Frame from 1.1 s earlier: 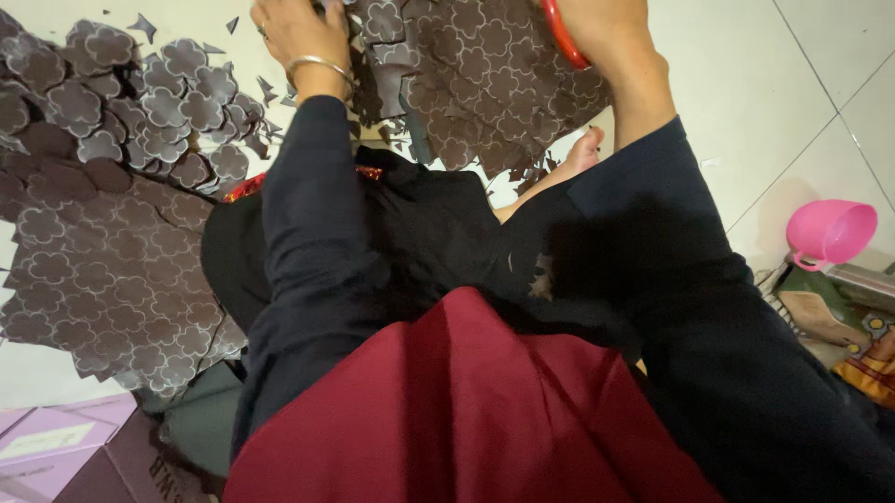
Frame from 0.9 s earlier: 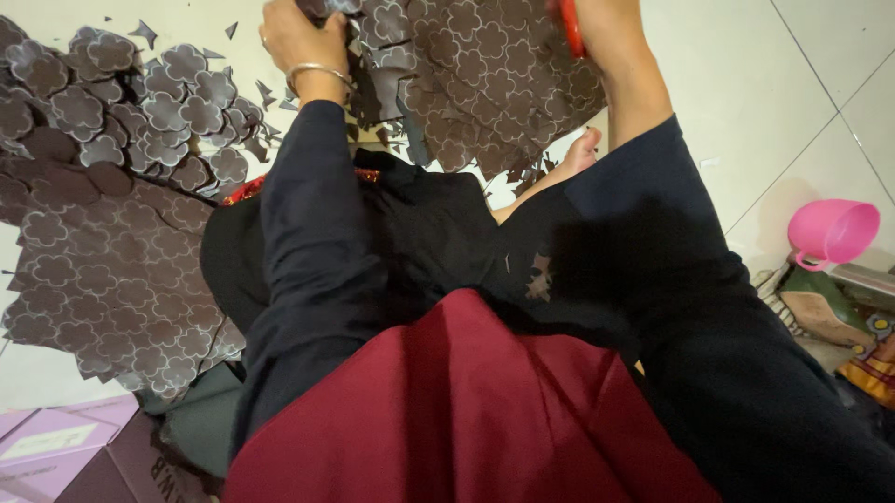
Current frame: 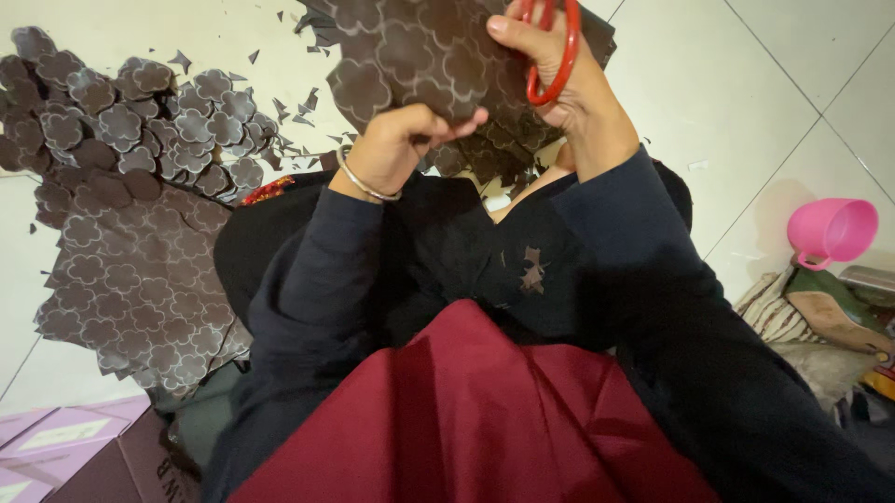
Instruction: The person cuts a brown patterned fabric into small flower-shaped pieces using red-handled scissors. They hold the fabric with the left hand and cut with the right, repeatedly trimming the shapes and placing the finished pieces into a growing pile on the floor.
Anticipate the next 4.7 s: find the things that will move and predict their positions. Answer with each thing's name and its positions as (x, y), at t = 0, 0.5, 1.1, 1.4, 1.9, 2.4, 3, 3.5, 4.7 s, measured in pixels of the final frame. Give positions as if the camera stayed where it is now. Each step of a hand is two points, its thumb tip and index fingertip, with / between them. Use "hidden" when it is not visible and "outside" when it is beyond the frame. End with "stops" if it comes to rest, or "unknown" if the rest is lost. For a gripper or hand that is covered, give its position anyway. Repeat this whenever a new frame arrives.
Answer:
red-handled scissors: (551, 31) (592, 26) (579, 25) (573, 25) (596, 41) (488, 52) (451, 75) (467, 71) (424, 64)
brown flower-patterned fabric piece: (420, 56) (447, 44) (430, 38) (445, 25) (377, 41) (368, 38) (383, 49) (371, 40) (361, 35)
left hand: (434, 117)/(456, 116) (372, 66)/(366, 81) (416, 78)/(421, 66) (406, 69)/(400, 69) (336, 59)/(333, 61) (346, 59)/(342, 43) (372, 30)/(368, 17) (368, 14)/(367, 9) outside
right hand: (494, 21)/(504, 12) outside unknown

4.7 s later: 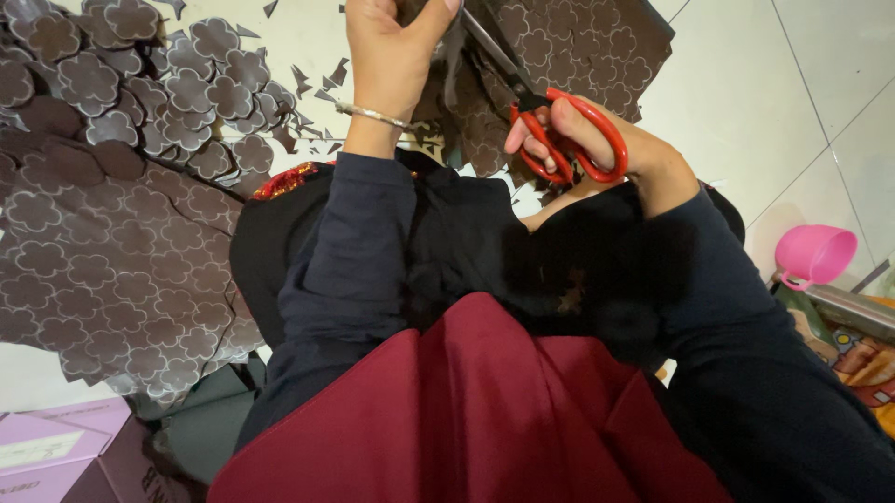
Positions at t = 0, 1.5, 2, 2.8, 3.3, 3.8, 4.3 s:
red-handled scissors: (530, 99) (522, 96) (529, 95) (525, 98) (522, 99) stops
left hand: outside outside/(413, 8) outside/(387, 17) outside/(401, 13) outside/(405, 35) outside/(417, 29) (432, 1)/(412, 30)
right hand: (560, 105)/(516, 155) (577, 88)/(510, 164) (558, 113)/(523, 155) (553, 110)/(518, 155) (561, 95)/(513, 162) (534, 106)/(506, 149) (520, 113)/(512, 135)

